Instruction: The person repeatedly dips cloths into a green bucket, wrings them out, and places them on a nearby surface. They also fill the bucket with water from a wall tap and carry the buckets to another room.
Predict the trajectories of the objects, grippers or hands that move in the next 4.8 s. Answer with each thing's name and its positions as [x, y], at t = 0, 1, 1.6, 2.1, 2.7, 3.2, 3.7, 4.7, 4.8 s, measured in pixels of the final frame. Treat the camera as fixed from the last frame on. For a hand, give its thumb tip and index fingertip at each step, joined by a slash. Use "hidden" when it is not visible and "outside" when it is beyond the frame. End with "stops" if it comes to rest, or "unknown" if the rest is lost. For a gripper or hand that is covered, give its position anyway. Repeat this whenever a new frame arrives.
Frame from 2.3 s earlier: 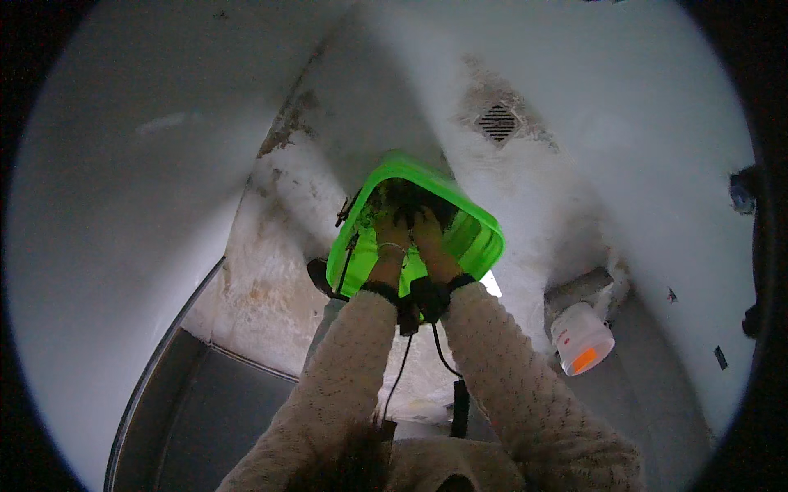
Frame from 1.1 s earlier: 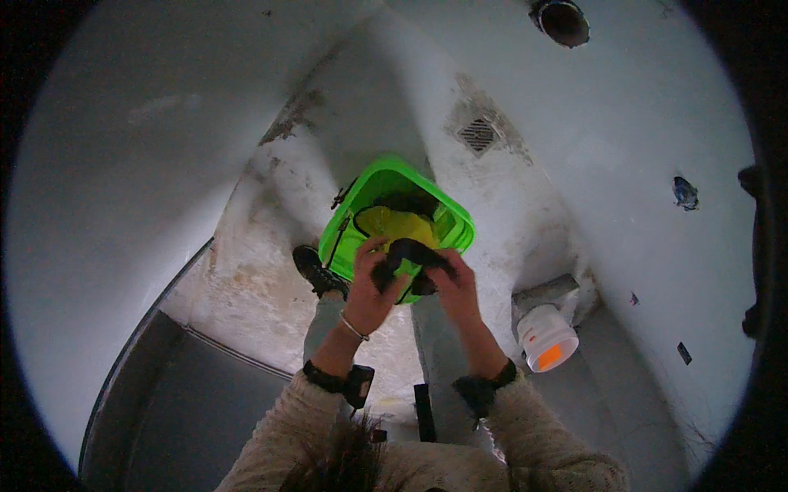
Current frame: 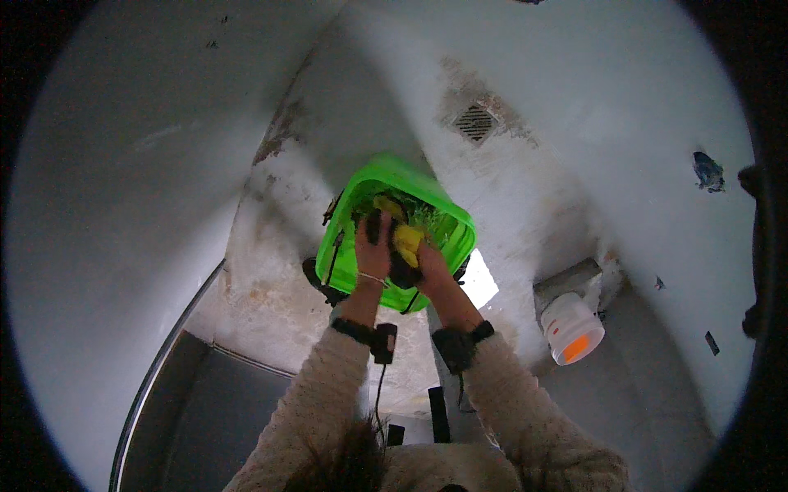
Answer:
yellow and black cloth: [400, 240] [397, 230] [401, 216] [412, 277] [397, 302] [404, 297] [382, 263] [417, 310] [415, 308]
left hand: [391, 223]/[386, 214] [363, 218]/[357, 220] [393, 239]/[380, 229] [390, 298]/[385, 252] [396, 326]/[394, 295] [384, 262]/[399, 239] [373, 234]/[359, 228] [413, 270]/[418, 266] [412, 267]/[416, 262]
right hand: [413, 240]/[401, 231] [418, 230]/[426, 221] [411, 244]/[417, 233] [408, 274]/[396, 260] [394, 254]/[375, 263] [386, 303]/[371, 288] [379, 266]/[383, 242] [372, 313]/[374, 309] [371, 308]/[374, 305]

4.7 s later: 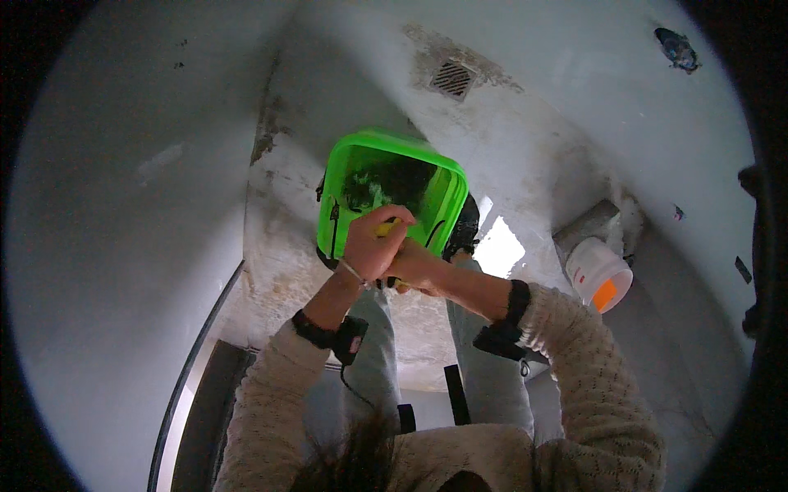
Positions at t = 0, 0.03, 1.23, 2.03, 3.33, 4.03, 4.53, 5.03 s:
yellow and black cloth: [392, 246] [392, 246] outside outside outside stops
dark maroon cloth: [388, 183] [388, 183] hidden hidden [416, 182] [403, 176] [409, 199] [393, 209]
left hand: [404, 222]/[408, 218] [403, 220]/[407, 215] [223, 462]/[221, 434] outside [389, 340]/[397, 329] [391, 293]/[396, 282] [400, 247]/[387, 234] [415, 249]/[409, 236]
right hand: [374, 274]/[377, 271] [374, 271]/[377, 268] [266, 465]/[248, 416] [315, 456]/[316, 459] [382, 198]/[369, 178] [415, 202]/[402, 179] [410, 241]/[399, 209] [420, 232]/[398, 217]

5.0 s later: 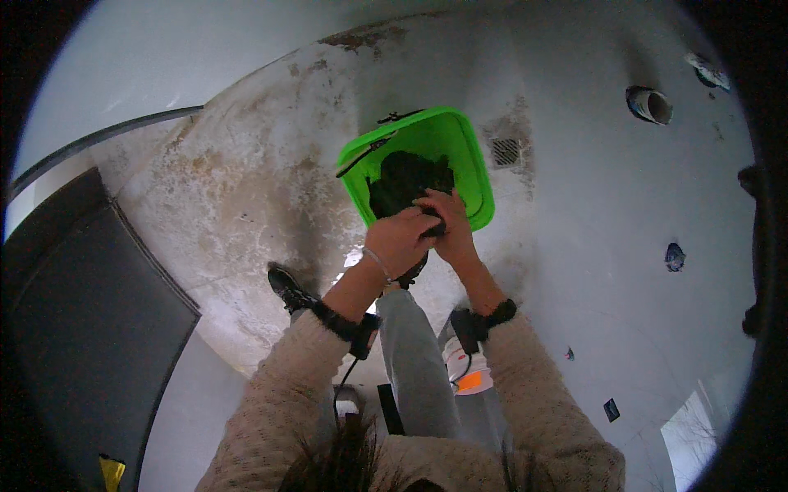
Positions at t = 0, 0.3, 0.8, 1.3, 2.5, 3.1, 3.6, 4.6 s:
dark maroon cloth: [409, 187] [397, 210] [434, 199] [428, 158] [437, 197] [428, 212] [400, 205] [463, 280]
left hand: [427, 236]/[434, 220] [364, 247]/[372, 226] [369, 217]/[374, 190] [362, 258]/[361, 239] [443, 238]/[455, 206] [433, 179]/[429, 169] [415, 196]/[402, 186] [520, 240]/[492, 264]
right hand: [424, 225]/[426, 197] [438, 217]/[427, 194] [468, 243]/[461, 212] [419, 160]/[420, 145] [468, 189]/[440, 185] [428, 239]/[425, 205] [421, 218]/[420, 191] [431, 339]/[429, 341]

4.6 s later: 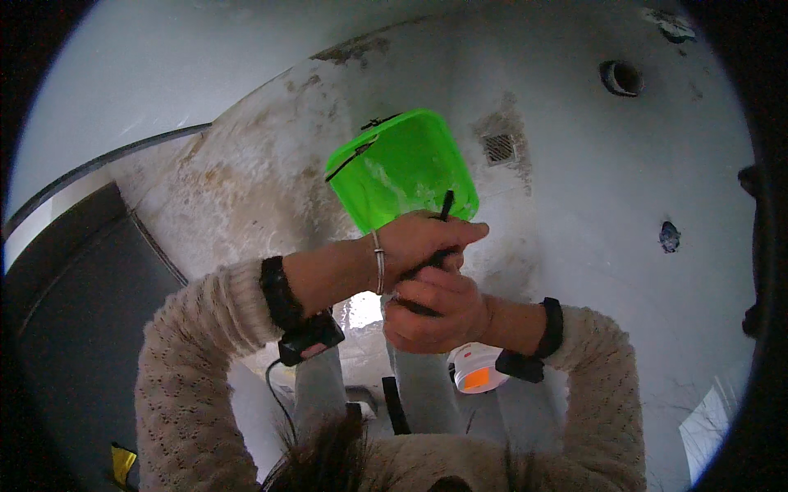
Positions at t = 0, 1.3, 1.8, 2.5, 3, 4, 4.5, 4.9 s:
dark maroon cloth: [428, 266] [151, 398] [86, 451] [114, 486] hidden hidden hidden hidden
grey cloth: hidden hidden hidden hidden hidden [480, 332] [484, 339] [500, 386]
left hand: [482, 225]/[455, 249] [149, 421]/[144, 381] unknown
right hand: [402, 322]/[395, 322] [131, 419]/[103, 378] [135, 415]/[106, 401] [207, 413]/[201, 393] [383, 363]/[409, 347] [492, 329]/[502, 323] [483, 345]/[491, 335] [490, 397]/[505, 388]

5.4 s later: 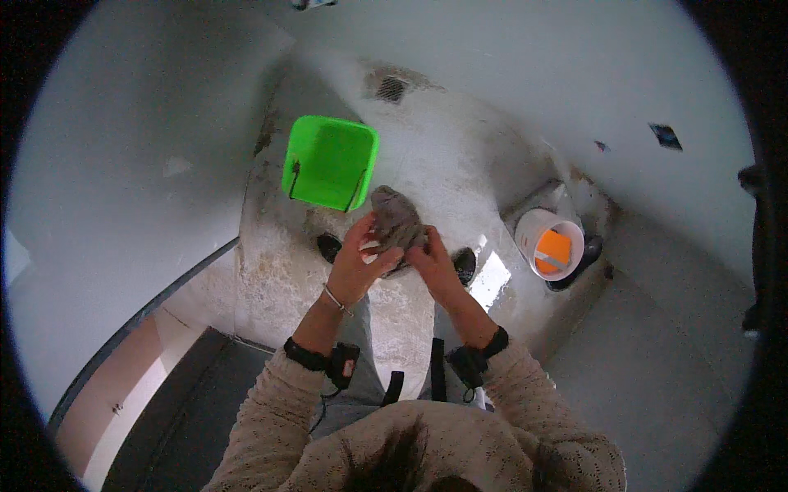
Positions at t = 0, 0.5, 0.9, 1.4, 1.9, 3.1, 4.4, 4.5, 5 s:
grey cloth: [396, 225] [309, 187] [309, 187] [251, 178] [311, 172] [348, 163] [346, 160] [336, 156] [315, 182]
left hand: [385, 247]/[372, 213] [256, 190]/[260, 184] [306, 200]/[303, 184] [210, 230]/[196, 225] [293, 223]/[289, 216] [343, 162]/[337, 162] [346, 168]/[345, 166] [334, 161]/[334, 159] [341, 165]/[305, 142]
right hand: [412, 245]/[410, 232] [358, 185]/[358, 179] [336, 197]/[331, 172] [339, 164]/[315, 152] [360, 162]/[354, 149] [361, 159]/[365, 154] [356, 162]/[354, 151] [345, 163]/[344, 152] [280, 170]/[298, 162]

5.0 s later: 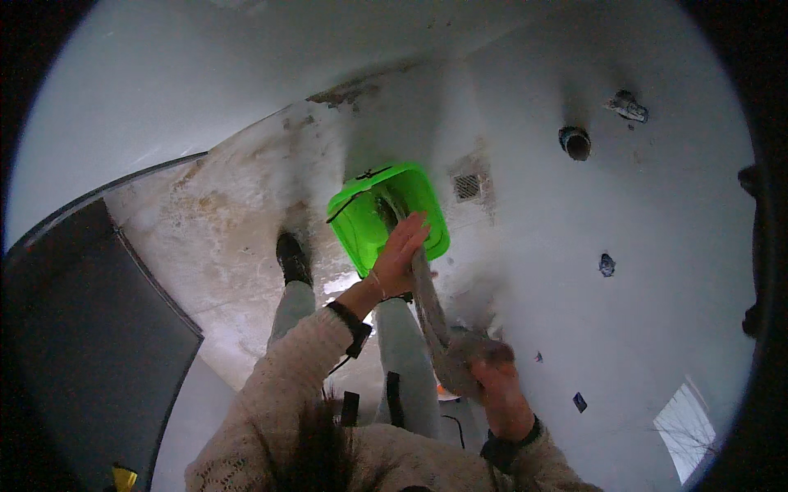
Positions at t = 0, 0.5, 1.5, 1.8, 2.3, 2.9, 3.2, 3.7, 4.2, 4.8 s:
grey cloth: [433, 320] [402, 217] [377, 238] [384, 244] [389, 236] [409, 245] [403, 244] [412, 253] [396, 249] [436, 237]
left hand: [427, 273]/[426, 228] [392, 213]/[383, 203] [355, 234]/[355, 211] [362, 212]/[382, 213] [370, 219]/[380, 217] [432, 232]/[428, 241] [410, 244]/[407, 238] [398, 266]/[410, 230] [388, 218]/[388, 222] [439, 267]/[432, 255]
right hand: [466, 351]/[461, 326] [410, 231]/[413, 226] [404, 239]/[386, 235] [407, 246]/[389, 241] [407, 233]/[401, 225] [393, 287]/[395, 283] [383, 281]/[385, 279] [434, 251]/[434, 239] [416, 252]/[442, 233] [420, 269]/[434, 258]

